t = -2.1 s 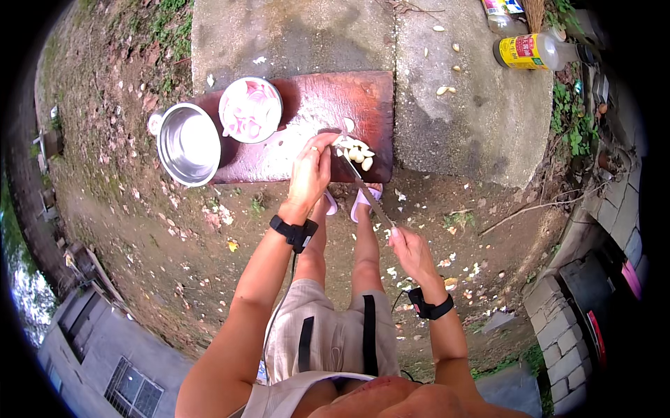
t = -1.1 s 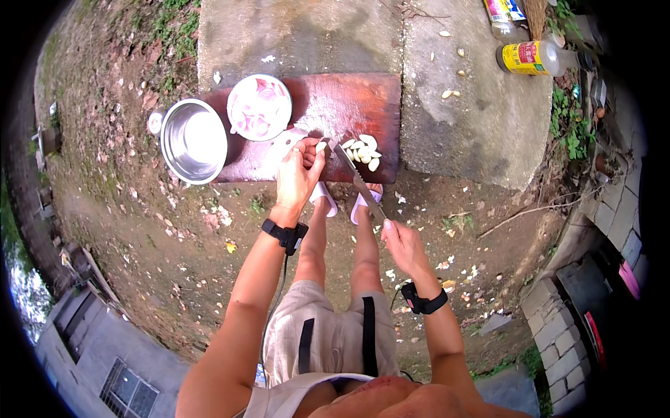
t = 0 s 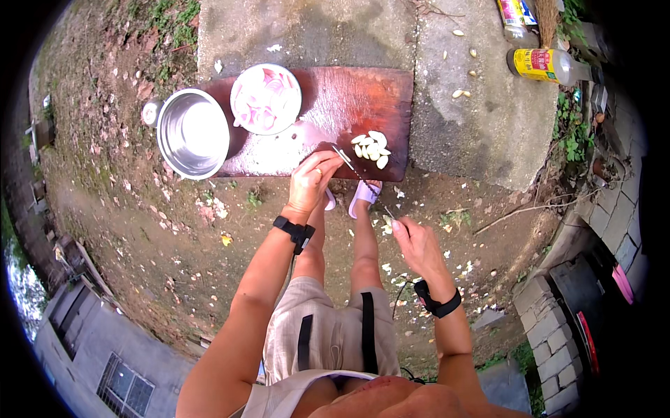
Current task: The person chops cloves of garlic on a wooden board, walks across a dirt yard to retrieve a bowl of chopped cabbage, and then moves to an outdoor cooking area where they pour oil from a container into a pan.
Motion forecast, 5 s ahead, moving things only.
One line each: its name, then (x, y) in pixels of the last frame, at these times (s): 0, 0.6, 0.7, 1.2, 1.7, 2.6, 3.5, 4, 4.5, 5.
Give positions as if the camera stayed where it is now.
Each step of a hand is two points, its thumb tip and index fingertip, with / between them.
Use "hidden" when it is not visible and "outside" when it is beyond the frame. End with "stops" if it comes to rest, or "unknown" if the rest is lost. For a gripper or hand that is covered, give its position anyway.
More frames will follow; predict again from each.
cleaver with black handle: (365, 183) (366, 176) (363, 175) (377, 181) (388, 92) (387, 101) (387, 101) (387, 101) (387, 101) hidden
left hand: (337, 167)/(339, 160) (336, 166)/(339, 161) (338, 167)/(340, 160) (337, 169)/(337, 160) (327, 176)/(326, 165) (262, 234)/(260, 218) (246, 293)/(241, 277) (217, 343)/(209, 331) (206, 357)/(204, 351) (186, 344)/(188, 340)
right hand: (395, 223)/(403, 234) (396, 211)/(402, 225) (393, 208)/(399, 219) (399, 227)/(408, 226) (410, 138)/(425, 125) (400, 270)/(403, 259) (386, 334)/(390, 321) (320, 336)/(317, 327) (203, 330)/(201, 323) (166, 299)/(167, 290)

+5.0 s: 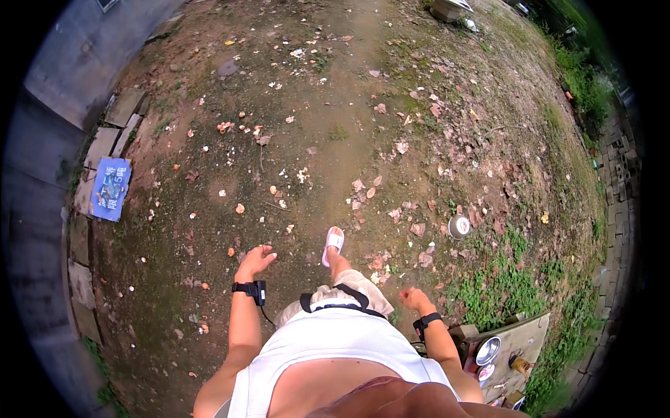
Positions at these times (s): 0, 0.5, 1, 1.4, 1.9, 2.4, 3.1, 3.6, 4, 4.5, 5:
left hand: (275, 257)/(268, 249) (282, 129)/(279, 130) (311, 43)/(306, 45) (331, 16)/(327, 18) outside outside outside outside outside outside outside
right hand: (400, 297)/(401, 294) (390, 159)/(390, 159) (401, 113)/(399, 115) (406, 63)/(406, 65) (402, 17)/(402, 18) (409, 11)/(408, 12) outside outside outside outside outside

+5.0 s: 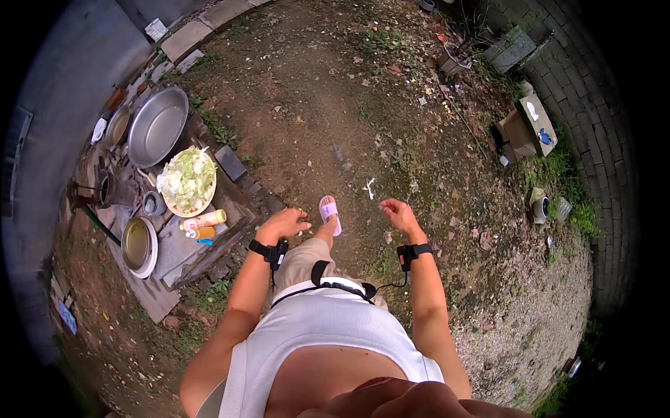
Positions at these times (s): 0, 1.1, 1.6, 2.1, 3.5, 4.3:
left hand: (308, 228)/(303, 216) (289, 8)/(284, 13) outside outside outside outside
right hand: (385, 210)/(382, 205) outside/(334, 1) outside outside outside outside

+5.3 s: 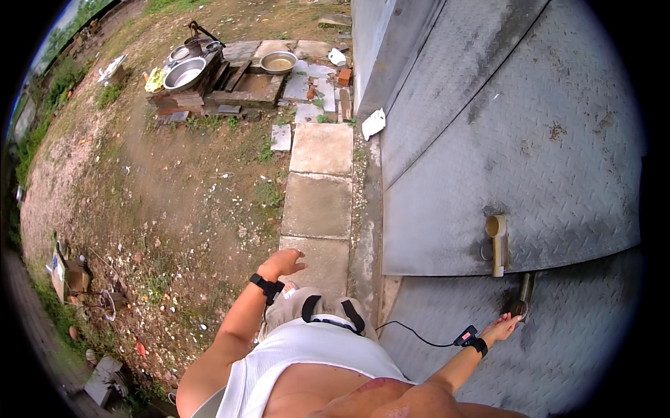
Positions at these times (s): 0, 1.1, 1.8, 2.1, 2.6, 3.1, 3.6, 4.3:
gray metal door: (500, 340) (470, 340) hidden hidden hidden hidden hidden hidden
left hand: (306, 267)/(302, 257) (260, 234)/(260, 227) (220, 174)/(219, 174) (185, 159)/(185, 158) (135, 153)/(135, 156) (110, 133)/(112, 136) (106, 100)/(107, 103) (152, 82)/(154, 87)
right hand: (521, 316)/(513, 316) (504, 329)/(495, 326) (389, 208)/(387, 210) (280, 152)/(280, 150) (190, 121)/(193, 122) (149, 100)/(155, 100) (149, 86)/(156, 88) (168, 88)/(173, 90)

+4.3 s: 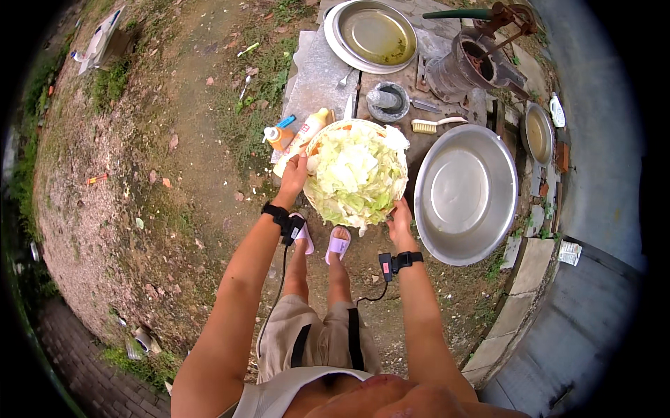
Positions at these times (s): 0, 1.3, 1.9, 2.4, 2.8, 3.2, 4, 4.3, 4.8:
woven basket of chopped cabbage: (355, 173) (262, 257) (131, 260) (97, 184) (86, 100) (105, 28) outside outside hidden
left hand: (306, 153)/(307, 157) (198, 272)/(218, 261) (99, 292)/(118, 272) (59, 218)/(79, 201) (51, 130)/(70, 119) (72, 45)/(89, 39) unknown
right hand: (395, 200)/(397, 193) (330, 262)/(323, 233) (179, 232)/(172, 213) (138, 154)/(138, 137) (123, 73)/(128, 64) (135, 14)/(142, 6) outside outside unknown

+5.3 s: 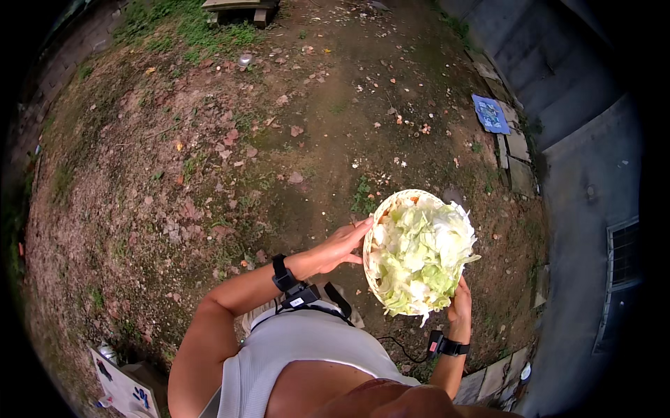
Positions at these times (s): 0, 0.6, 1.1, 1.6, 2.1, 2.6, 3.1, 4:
woven basket of chopped cabbage: (419, 253) (402, 80) (391, 28) (377, 2) outside outside outside outside
left hand: (370, 216)/(377, 223) (368, 46)/(373, 63) (367, 5)/(372, 17) outside outside outside outside outside
right hand: (451, 279)/(450, 266) (434, 110)/(432, 107) (417, 48)/(415, 48) (397, 13)/(396, 14) outside outside outside outside

